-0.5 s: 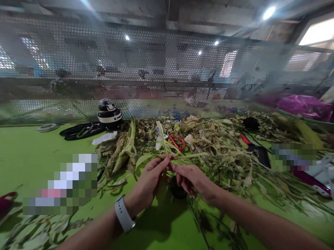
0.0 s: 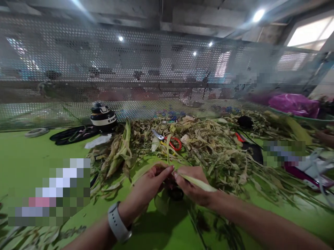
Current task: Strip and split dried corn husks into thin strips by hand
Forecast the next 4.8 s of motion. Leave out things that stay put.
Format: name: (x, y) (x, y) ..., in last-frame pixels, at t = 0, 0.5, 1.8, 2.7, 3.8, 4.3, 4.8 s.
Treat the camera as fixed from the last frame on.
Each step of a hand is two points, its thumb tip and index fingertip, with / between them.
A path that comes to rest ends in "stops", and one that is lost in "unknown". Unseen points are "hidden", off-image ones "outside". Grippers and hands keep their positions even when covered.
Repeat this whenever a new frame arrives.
pale green corn husk strips: (173, 172) (170, 163) (177, 178) (165, 165) (163, 161) (172, 164) (170, 162)
left hand: (175, 167)/(174, 175) (175, 167)/(175, 168) (183, 182)/(175, 195) (166, 159)/(166, 165) (164, 158)/(166, 159) (174, 167)/(176, 166) (169, 163)/(170, 163)
right hand: (175, 175)/(182, 186) (181, 159)/(177, 161) (174, 163)/(176, 169) (172, 169)/(179, 178) (172, 176)/(174, 177) (175, 160)/(180, 164) (183, 149)/(185, 153)

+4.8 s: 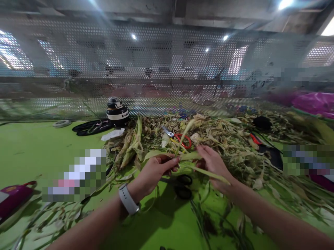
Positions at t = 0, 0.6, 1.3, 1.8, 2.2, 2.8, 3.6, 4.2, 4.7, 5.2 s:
left hand: (181, 160)/(180, 161) (180, 162)/(175, 164) (182, 169)/(184, 168) (184, 167)/(183, 162) (183, 167)/(184, 162) (181, 162)/(182, 163) (178, 158)/(176, 160) (186, 168)/(185, 168) (177, 158)/(174, 157) (179, 162)/(176, 162)
right hand: (194, 147)/(196, 151) (184, 174)/(181, 172) (185, 165)/(183, 168) (185, 163)/(183, 162) (185, 161)/(186, 162) (183, 164)/(186, 165) (184, 172)/(181, 164) (188, 161)/(185, 163) (184, 165)/(187, 169) (194, 157)/(196, 153)

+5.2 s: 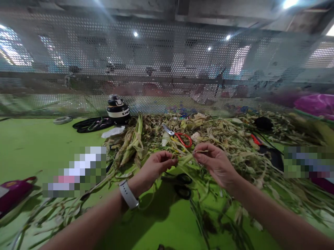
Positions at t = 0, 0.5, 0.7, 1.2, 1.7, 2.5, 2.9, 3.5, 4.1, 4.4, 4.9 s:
pale green corn husk strips: (181, 160) (181, 163) (182, 163) (181, 165) (184, 165) (192, 177) (191, 180) (187, 170) (182, 161) (179, 161) (178, 162)
left hand: (179, 161)/(176, 161) (183, 168)/(178, 160) (182, 168)/(178, 162) (181, 171)/(179, 167) (183, 174)/(184, 164) (194, 180)/(192, 188) (197, 189)/(191, 196) (192, 172)/(188, 178) (186, 163)/(185, 165) (183, 159)/(186, 160) (184, 163)/(185, 170)
right hand: (195, 156)/(197, 152) (182, 167)/(184, 158) (182, 169)/(184, 157) (180, 171)/(182, 158) (184, 163)/(186, 166) (187, 159)/(187, 166) (186, 160)/(189, 172) (189, 157)/(194, 163) (180, 172)/(182, 179) (176, 182)/(181, 186) (182, 178)/(185, 184)

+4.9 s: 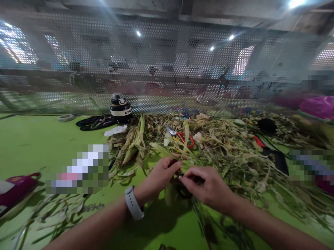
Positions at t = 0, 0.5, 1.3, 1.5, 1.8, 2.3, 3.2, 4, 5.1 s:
pale green corn husk strips: (181, 162) (187, 173) (188, 172) (189, 172) (187, 170) (181, 162) (182, 163) (183, 165) (178, 163)
right hand: (184, 179)/(187, 184) (185, 170)/(187, 171) (191, 161)/(196, 176) (189, 160)/(198, 170) (192, 157)/(197, 163) (187, 167)/(194, 177) (180, 181)/(180, 185) (176, 181)/(179, 185) (183, 186)/(186, 190)

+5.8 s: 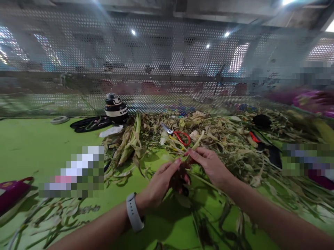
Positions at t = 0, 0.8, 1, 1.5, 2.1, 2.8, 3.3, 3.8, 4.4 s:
pale green corn husk strips: (184, 162) (185, 166) (172, 153) (172, 151) (176, 153) (181, 156) (184, 159) (175, 151) (183, 157)
left hand: (183, 161)/(189, 174) (190, 169)/(192, 182) (175, 153)/(178, 153) (172, 150)/(171, 148) (175, 159)/(178, 161) (184, 160)/(183, 163) (188, 167)/(183, 163) (173, 152)/(169, 151) (180, 168)/(183, 167)
right hand: (189, 149)/(185, 156) (189, 150)/(192, 161) (202, 137)/(198, 142) (175, 172)/(172, 168) (190, 155)/(187, 155) (188, 151)/(188, 156) (189, 150)/(190, 155) (182, 161)/(183, 151) (189, 155)/(188, 157)

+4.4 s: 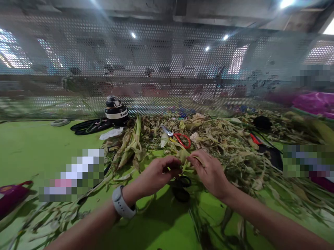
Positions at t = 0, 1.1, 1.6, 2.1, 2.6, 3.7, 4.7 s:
pale green corn husk strips: (183, 160) (175, 156) (179, 160) (183, 159) (178, 155) (179, 164) (188, 174)
left hand: (180, 172)/(184, 170) (172, 156)/(171, 152) (178, 164)/(180, 159) (183, 168)/(184, 164) (172, 155)/(168, 154) (180, 173)/(177, 171) (188, 182)/(192, 187)
right hand: (190, 158)/(189, 160) (182, 166)/(188, 147) (184, 170)/(182, 170) (187, 158)/(187, 161) (197, 153)/(191, 144) (182, 165)/(186, 161) (186, 159)/(191, 161)

